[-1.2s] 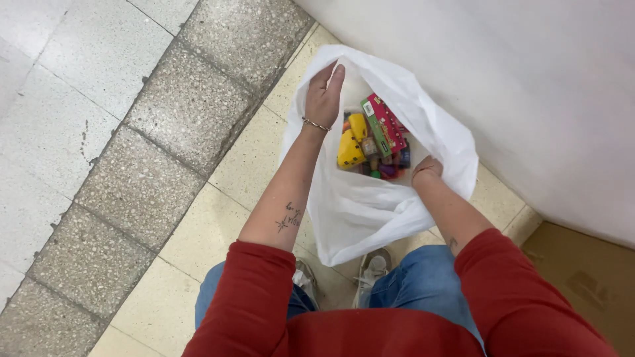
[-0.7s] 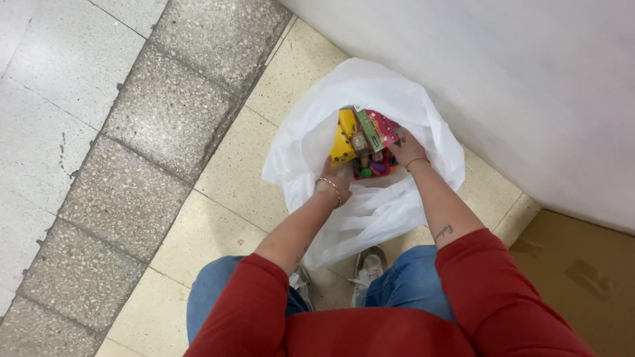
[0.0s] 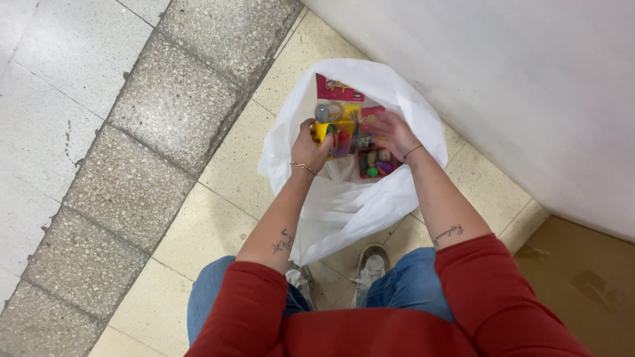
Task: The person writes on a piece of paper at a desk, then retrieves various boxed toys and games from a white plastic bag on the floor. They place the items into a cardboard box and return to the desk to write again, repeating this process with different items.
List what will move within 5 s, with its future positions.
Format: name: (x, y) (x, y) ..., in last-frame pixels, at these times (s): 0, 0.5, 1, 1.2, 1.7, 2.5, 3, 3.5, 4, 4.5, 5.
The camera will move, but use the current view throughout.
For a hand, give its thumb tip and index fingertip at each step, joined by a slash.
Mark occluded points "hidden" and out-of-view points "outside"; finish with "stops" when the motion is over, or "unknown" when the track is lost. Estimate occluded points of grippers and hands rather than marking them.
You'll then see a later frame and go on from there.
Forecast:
white plastic bag: (349, 183) (349, 183) (349, 183) (349, 183) (349, 183) (347, 164) (329, 165) hidden hidden hidden hidden
toy food pack with red basket: (377, 149) (375, 149) (369, 147) (373, 137) (343, 138) (359, 171) (395, 145) outside hidden hidden hidden
toy food pack with yellow basket: (336, 117) (327, 133) (317, 136) (312, 137) (325, 145) (337, 190) (348, 174) outside hidden hidden hidden
left hand: (332, 138)/(312, 119) (320, 141)/(300, 125) (310, 144)/(291, 132) (304, 144)/(285, 133) (319, 135)/(323, 132) (300, 148)/(290, 133) (291, 124)/(291, 114) outside/(265, 220) unknown
right hand: (383, 122)/(370, 121) (381, 162)/(403, 144) (383, 151)/(388, 145) (392, 135)/(390, 137) (372, 141)/(362, 143) (397, 168)/(383, 174) (431, 173)/(411, 166) outside unknown

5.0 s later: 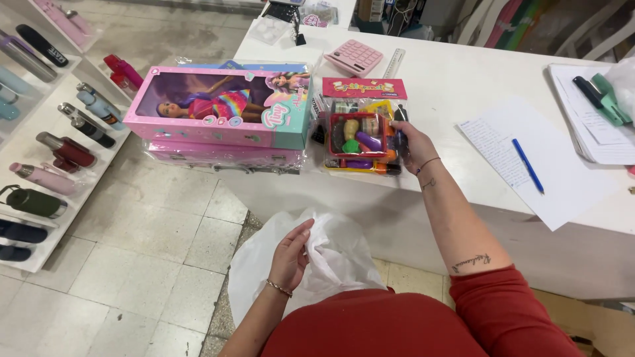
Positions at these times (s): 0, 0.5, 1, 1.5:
white plastic bag: (308, 263) (319, 247) (324, 248) (347, 257)
toy food pack with red basket: (363, 121) (362, 107) stops
left hand: (305, 234)/(312, 223) (317, 219)/(323, 208) (308, 229)/(316, 216) (357, 292)/(363, 229)
right hand: (396, 122)/(391, 130) (407, 114)/(402, 116) (378, 226)/(384, 190) (390, 277)/(383, 264)

